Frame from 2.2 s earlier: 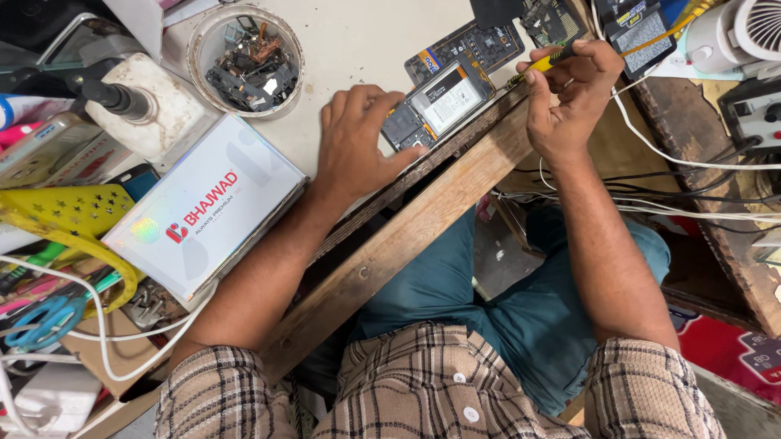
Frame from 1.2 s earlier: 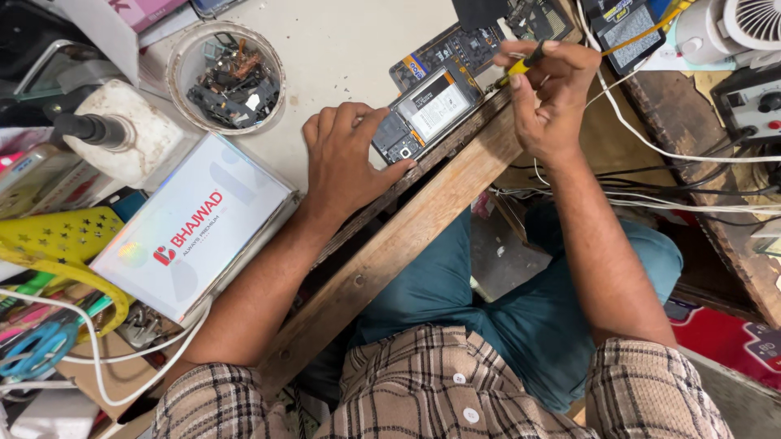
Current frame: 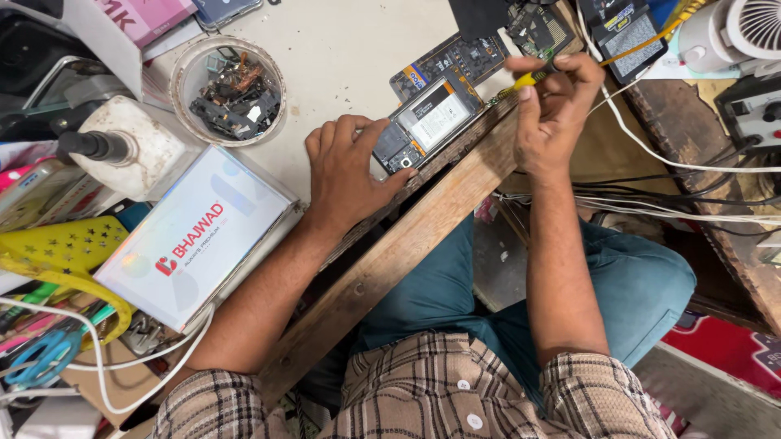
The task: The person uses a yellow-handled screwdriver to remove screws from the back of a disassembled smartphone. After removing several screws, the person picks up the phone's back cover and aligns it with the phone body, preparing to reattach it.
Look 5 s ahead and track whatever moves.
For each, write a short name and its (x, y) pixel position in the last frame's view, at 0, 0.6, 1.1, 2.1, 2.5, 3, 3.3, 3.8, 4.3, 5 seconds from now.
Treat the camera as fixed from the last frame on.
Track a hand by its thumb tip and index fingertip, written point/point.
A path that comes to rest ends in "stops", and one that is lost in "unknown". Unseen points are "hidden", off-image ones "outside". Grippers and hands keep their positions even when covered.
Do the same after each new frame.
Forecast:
yellow and black screwdriver: (526, 80) (523, 80) (490, 89) (509, 83) (514, 84) (509, 86) (516, 85) (529, 79) (501, 112) (488, 109)
right hand: (519, 86)/(556, 69) (516, 90)/(556, 66) (491, 95)/(515, 72) (501, 90)/(544, 63) (504, 88)/(547, 64) (505, 96)/(542, 71) (512, 96)/(548, 70) (527, 80)/(570, 53) (483, 114)/(489, 102) (479, 115)/(491, 106)

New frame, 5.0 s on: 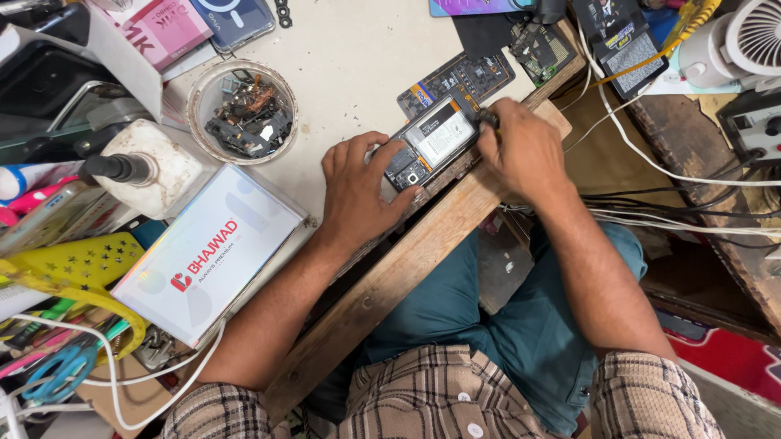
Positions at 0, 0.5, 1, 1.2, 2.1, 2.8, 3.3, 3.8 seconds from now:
yellow and black screwdriver: (493, 121) (448, 171) (450, 157) (501, 132) (521, 109) stops
left hand: (415, 193)/(401, 143) (418, 181)/(412, 173) (384, 150)/(380, 154) (359, 137)/(355, 134) (367, 150)/(347, 111) (407, 180)/(386, 138) (407, 179)/(385, 137) (390, 168)/(385, 137)
right hand: (484, 127)/(496, 118) (422, 171)/(426, 172) (443, 167)/(426, 158) (497, 139)/(485, 121) (512, 112)/(552, 99) stops

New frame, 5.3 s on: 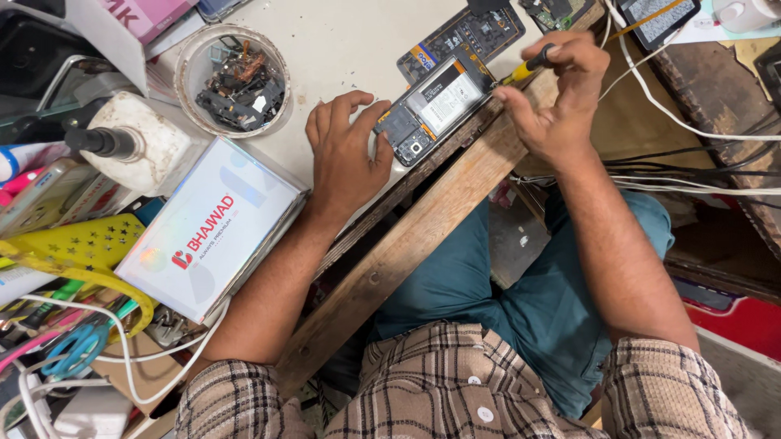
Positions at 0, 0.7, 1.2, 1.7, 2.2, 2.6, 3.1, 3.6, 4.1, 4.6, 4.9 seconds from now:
yellow and black screwdriver: (521, 72) (524, 70) (518, 64) (522, 65) (515, 65) (519, 69) (514, 71) (517, 65) (517, 68) (526, 60) (550, 57)
left hand: (382, 137)/(386, 104) (392, 139)/(390, 106) (421, 172)/(398, 106) (424, 169)/(399, 106) (410, 166)/(400, 106) stops
right hand: (505, 89)/(557, 63) (516, 76)/(560, 55) (518, 74)/(546, 46) (507, 73)/(553, 48) (513, 72)/(543, 42) (506, 72)/(547, 50) (498, 86)/(541, 55) (517, 75)/(545, 45) (517, 67)/(548, 44) (534, 65)/(567, 44) (557, 53)/(587, 21)

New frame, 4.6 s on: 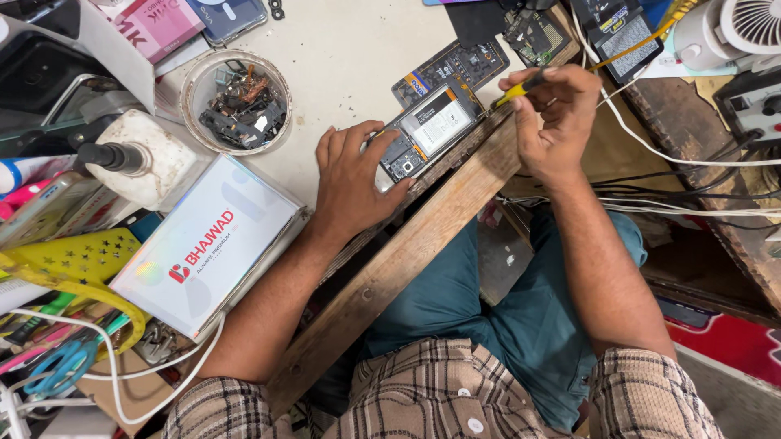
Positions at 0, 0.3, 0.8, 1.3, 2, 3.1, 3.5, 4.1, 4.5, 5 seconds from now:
yellow and black screwdriver: (515, 91) (537, 89) (498, 121) (472, 111) (471, 107) (346, 96) (400, 81) (450, 136) (441, 138) (442, 134)
left hand: (407, 184)/(394, 132) (407, 184)/(394, 130) (375, 163)/(380, 117) (362, 147)/(355, 95) (361, 150)/(356, 95) (430, 224)/(434, 217) (395, 172)/(397, 161) (372, 150)/(370, 130) stops
right hand: (522, 96)/(552, 79) (542, 86)/(570, 59) (480, 123)/(491, 118) (477, 123)/(486, 115) (473, 123)/(487, 109) (353, 107)/(356, 85) (389, 87)/(382, 69) (448, 144)/(482, 123) (440, 145)/(468, 122) (441, 141)/(470, 118)

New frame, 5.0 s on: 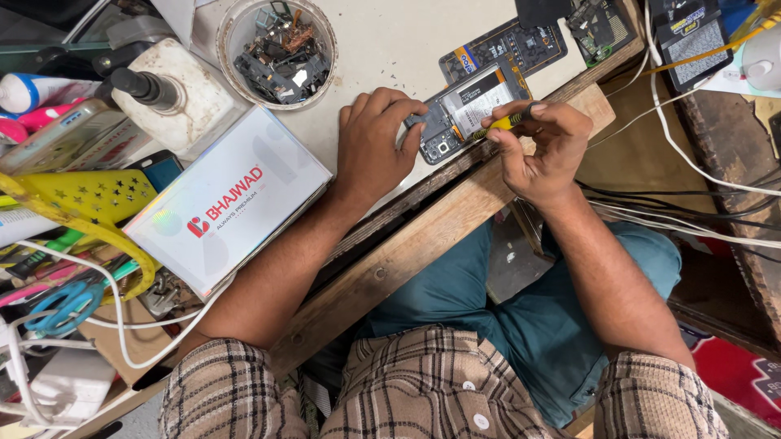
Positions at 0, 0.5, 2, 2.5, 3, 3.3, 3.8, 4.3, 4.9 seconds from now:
yellow and black screwdriver: (502, 123) (494, 132) (496, 123) (498, 119) (485, 133) (478, 137) (470, 145) (462, 144) (461, 141)
left hand: (419, 129)/(423, 112) (420, 128)/(423, 112) (424, 130)/(427, 116) (448, 155)/(447, 134) (404, 101)/(407, 96) (392, 102)/(404, 93) (402, 112)/(411, 98) (405, 114)/(415, 101) (405, 114)/(420, 101)
right hand: (497, 130)/(538, 110) (498, 138)/(524, 126) (493, 132)/(528, 106) (494, 125)/(539, 103) (484, 140)/(521, 119) (477, 145)/(509, 124) (459, 163)/(499, 137) (463, 156)/(480, 138) (452, 180)/(484, 142)

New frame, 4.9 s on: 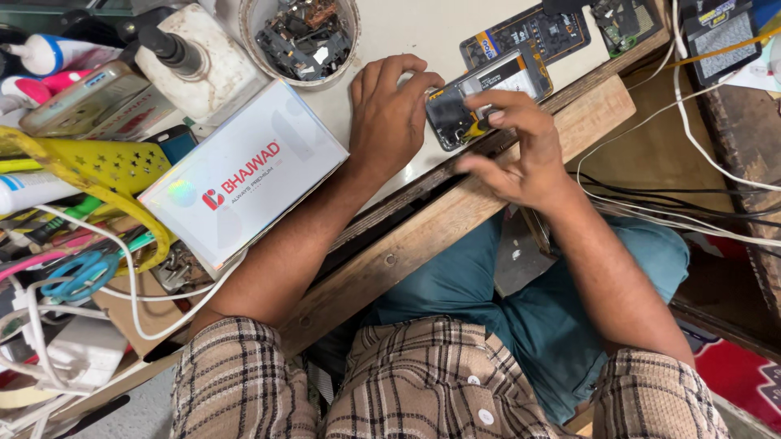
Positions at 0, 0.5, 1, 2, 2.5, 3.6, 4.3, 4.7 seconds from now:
yellow and black screwdriver: (480, 127) (501, 117) (526, 106) (484, 115) (483, 116) (467, 118) (474, 111) (479, 110)
left hand: (421, 98)/(438, 85) (447, 122)/(453, 111) (451, 115)/(446, 112) (425, 98)/(422, 92) (427, 99)/(424, 94) (426, 101)/(428, 92) (446, 150)/(444, 116) (448, 137)/(441, 126)
right hand: (467, 167)/(504, 128) (494, 127)/(535, 101) (516, 114)/(571, 94) (476, 124)/(514, 104) (477, 125)/(514, 105) (458, 140)/(489, 111) (469, 122)/(498, 95) (478, 118)/(512, 96)

